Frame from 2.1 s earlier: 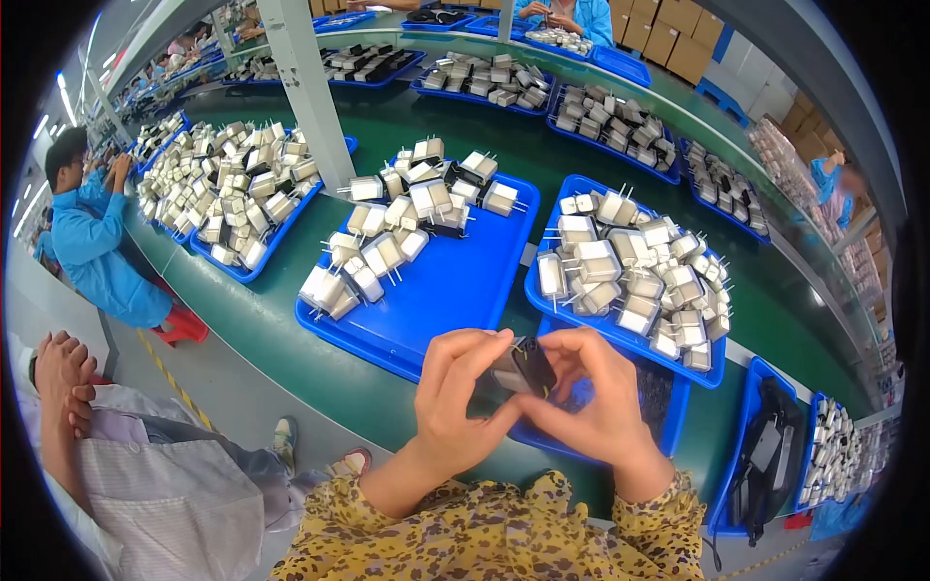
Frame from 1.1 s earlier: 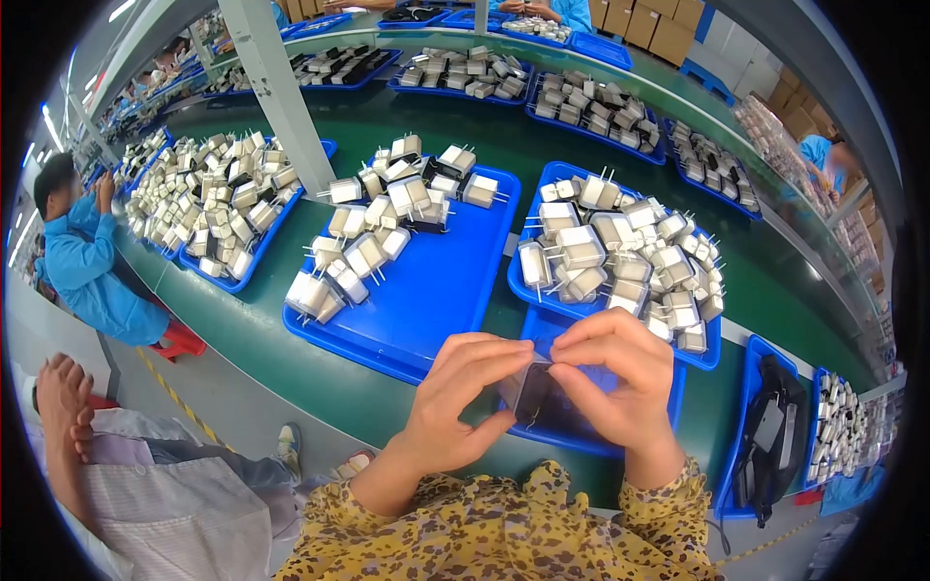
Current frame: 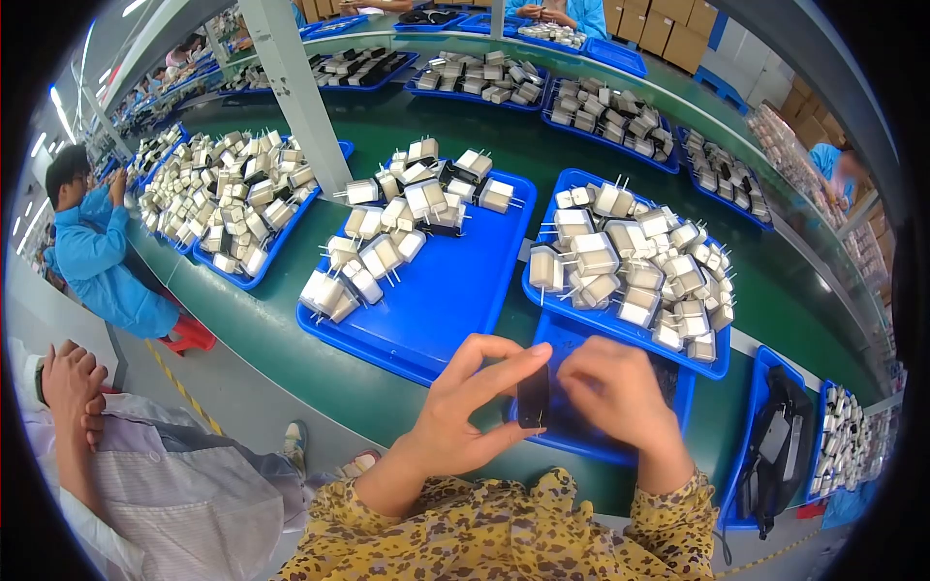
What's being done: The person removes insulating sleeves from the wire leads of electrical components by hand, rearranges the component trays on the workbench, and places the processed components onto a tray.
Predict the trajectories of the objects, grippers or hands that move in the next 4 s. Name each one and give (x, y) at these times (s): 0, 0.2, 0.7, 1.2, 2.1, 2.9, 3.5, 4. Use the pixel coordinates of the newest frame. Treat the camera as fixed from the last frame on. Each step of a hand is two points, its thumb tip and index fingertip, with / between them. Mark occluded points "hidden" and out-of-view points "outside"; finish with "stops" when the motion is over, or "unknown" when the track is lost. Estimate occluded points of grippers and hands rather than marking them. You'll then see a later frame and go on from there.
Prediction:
white plug adapter with black end: (530, 395) (534, 399) (547, 410) (548, 410) (549, 408) (540, 395) (538, 388) (518, 361)
left hand: (534, 418)/(543, 347) (538, 425)/(555, 352) (537, 429)/(559, 360) (545, 430)/(562, 360) (542, 428)/(563, 358) (527, 406)/(552, 356) (535, 408)/(547, 340) (520, 388)/(481, 310)
right hand: (568, 381)/(567, 377) (589, 352)/(591, 350) (592, 353)/(578, 352) (589, 364)/(578, 359) unknown

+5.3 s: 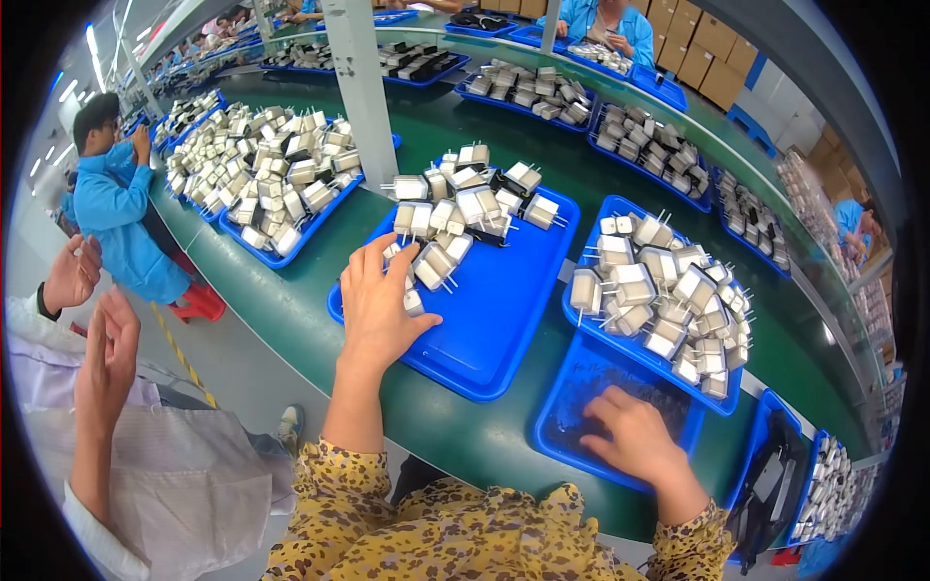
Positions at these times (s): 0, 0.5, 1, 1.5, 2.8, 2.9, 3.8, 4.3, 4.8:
white plug adapter with black end: (408, 298) (467, 323) (506, 338) (583, 417) (591, 434) (591, 434) (588, 420) (578, 401) (565, 386)
left hand: (426, 316)/(415, 249) (461, 341)/(464, 294) (497, 368)/(521, 312) (552, 445)/(594, 378) (559, 462)/(603, 400) (558, 462)/(603, 399) (550, 442)/(603, 387) (550, 419)/(581, 363) (546, 410)/(559, 348)
right hand: (586, 438)/(593, 421) (620, 420)/(622, 415) (644, 390)/(644, 378) (634, 386)/(633, 369) (619, 394)/(626, 369) (618, 397)/(626, 373) (609, 402)/(612, 392) (595, 402)/(594, 379) (549, 421)/(574, 364)

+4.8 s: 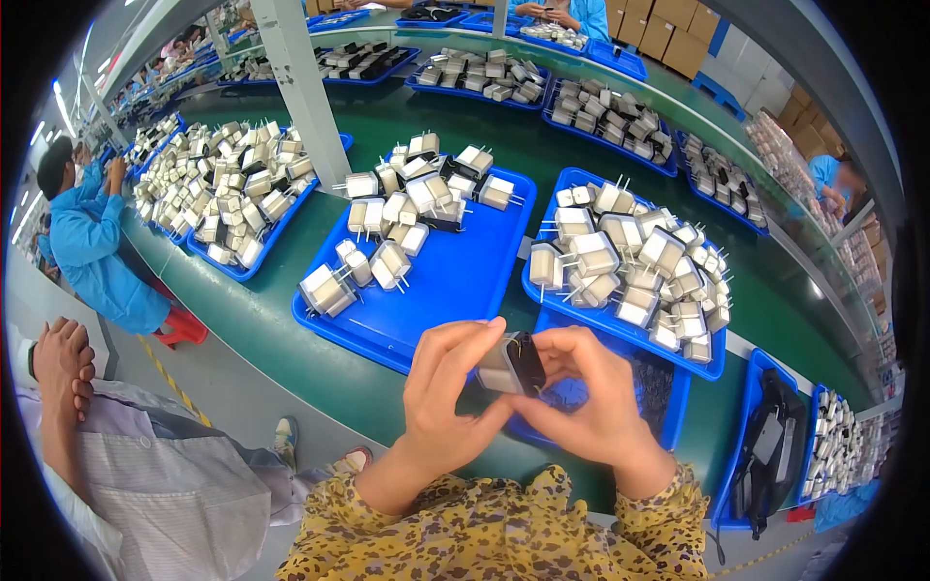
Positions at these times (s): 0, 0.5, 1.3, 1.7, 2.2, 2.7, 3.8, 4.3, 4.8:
white plug adapter with black end: (513, 365) (532, 399) (527, 394) (534, 397) (540, 408) (547, 405) hidden (547, 400) (538, 398)
left hand: (510, 392)/(507, 326) (521, 431)/(517, 374) (512, 413)/(524, 347) (520, 416)/(528, 341) (523, 431)/(545, 362) (515, 417)/(556, 372) unknown
right hand: (512, 403)/(530, 342) (561, 383)/(555, 340) (556, 415)/(553, 396) (567, 404)/(562, 398) (583, 375)/(585, 360) (571, 372)/(577, 368) (592, 355)/(575, 357) (570, 378)/(570, 360) (563, 377)/(565, 361)

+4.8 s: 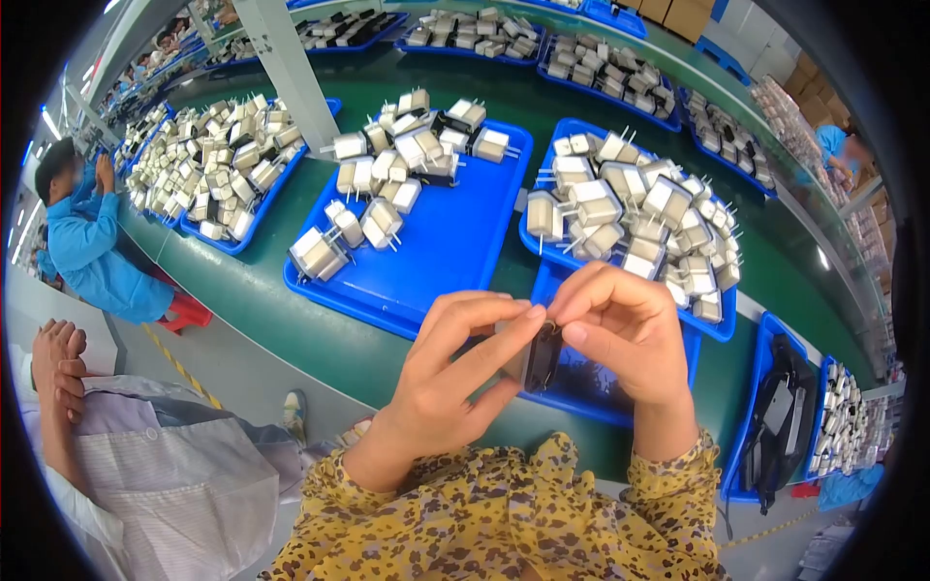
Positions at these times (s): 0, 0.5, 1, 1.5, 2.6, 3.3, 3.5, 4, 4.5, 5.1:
white plug adapter with black end: (535, 354) (528, 351) (531, 346) (509, 327) (739, 294) stops
white plug adapter with black end: (381, 224) (381, 224) (381, 224) (381, 224) (381, 224) (380, 221) (404, 233) (434, 252) (469, 287) (544, 345)
left hand: (505, 371)/(542, 313) (500, 365)/(538, 309) (514, 362)/(531, 303) (506, 350)/(506, 287) (528, 335)/(538, 312) (391, 243)/(381, 202) (419, 260)/(400, 216) (448, 268)/(422, 234) (467, 312)/(448, 237) (526, 374)/(540, 297)
right hand: (562, 330)/(564, 313) (559, 328)/(560, 315) (564, 338)/(552, 315) (525, 352)/(522, 301) (744, 285)/(757, 265) (652, 345)/(651, 325) (575, 384)/(573, 365) (597, 363)/(595, 356) (598, 362)/(601, 358) (651, 327)/(664, 317)

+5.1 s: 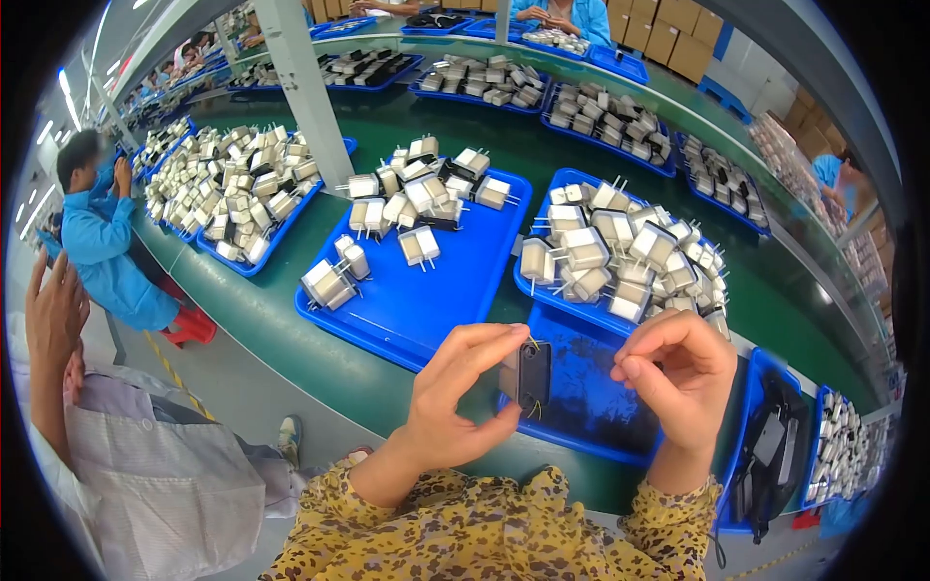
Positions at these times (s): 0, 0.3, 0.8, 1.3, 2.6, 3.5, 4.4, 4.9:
white plug adapter with black end: (527, 373) (545, 385) (548, 403) (558, 415) (543, 404) (535, 393) (507, 382) (478, 401)
left hand: (511, 400)/(523, 329) (527, 412)/(544, 343) (528, 433)/(549, 360) (536, 447)/(564, 372) (527, 434)/(553, 363) (524, 415)/(544, 356) (511, 413)/(505, 342) (490, 414)/(458, 373)
right hand: (622, 357)/(634, 347) (612, 355)/(611, 351) (596, 348)/(590, 343) (593, 352)/(583, 341) (567, 379)/(568, 354) (567, 369)/(563, 361) (555, 394)/(525, 356) (504, 437)/(480, 391)

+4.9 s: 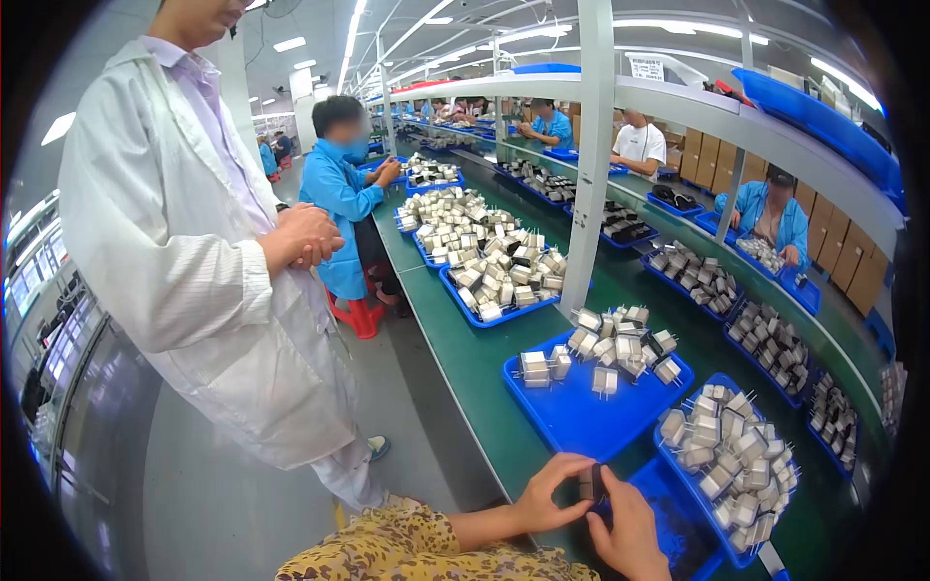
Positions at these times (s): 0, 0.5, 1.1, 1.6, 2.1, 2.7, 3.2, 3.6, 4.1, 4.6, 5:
white plug adapter with black end: (593, 484) (592, 480) (592, 482) (595, 495) (594, 494) (627, 482) (628, 461) (629, 467) (631, 480) (641, 457) (643, 456)
left hand: (589, 501)/(594, 460) (592, 495)/(596, 458) (591, 495)/(595, 459) (590, 504)/(595, 465) (585, 486)/(595, 462) (612, 493)/(632, 457) (610, 468)/(629, 437) (612, 484)/(627, 435) (620, 505)/(644, 450) (632, 483)/(653, 426) (637, 480)/(655, 420)
right hand: (595, 511)/(608, 467) (592, 510)/(609, 468) (597, 511)/(609, 467) (582, 513)/(606, 474) (592, 511)/(604, 477) (628, 496)/(658, 457) (639, 496)/(653, 473) (610, 530)/(612, 512) (615, 524)/(611, 519) (633, 509)/(635, 501) (657, 506)/(659, 499)

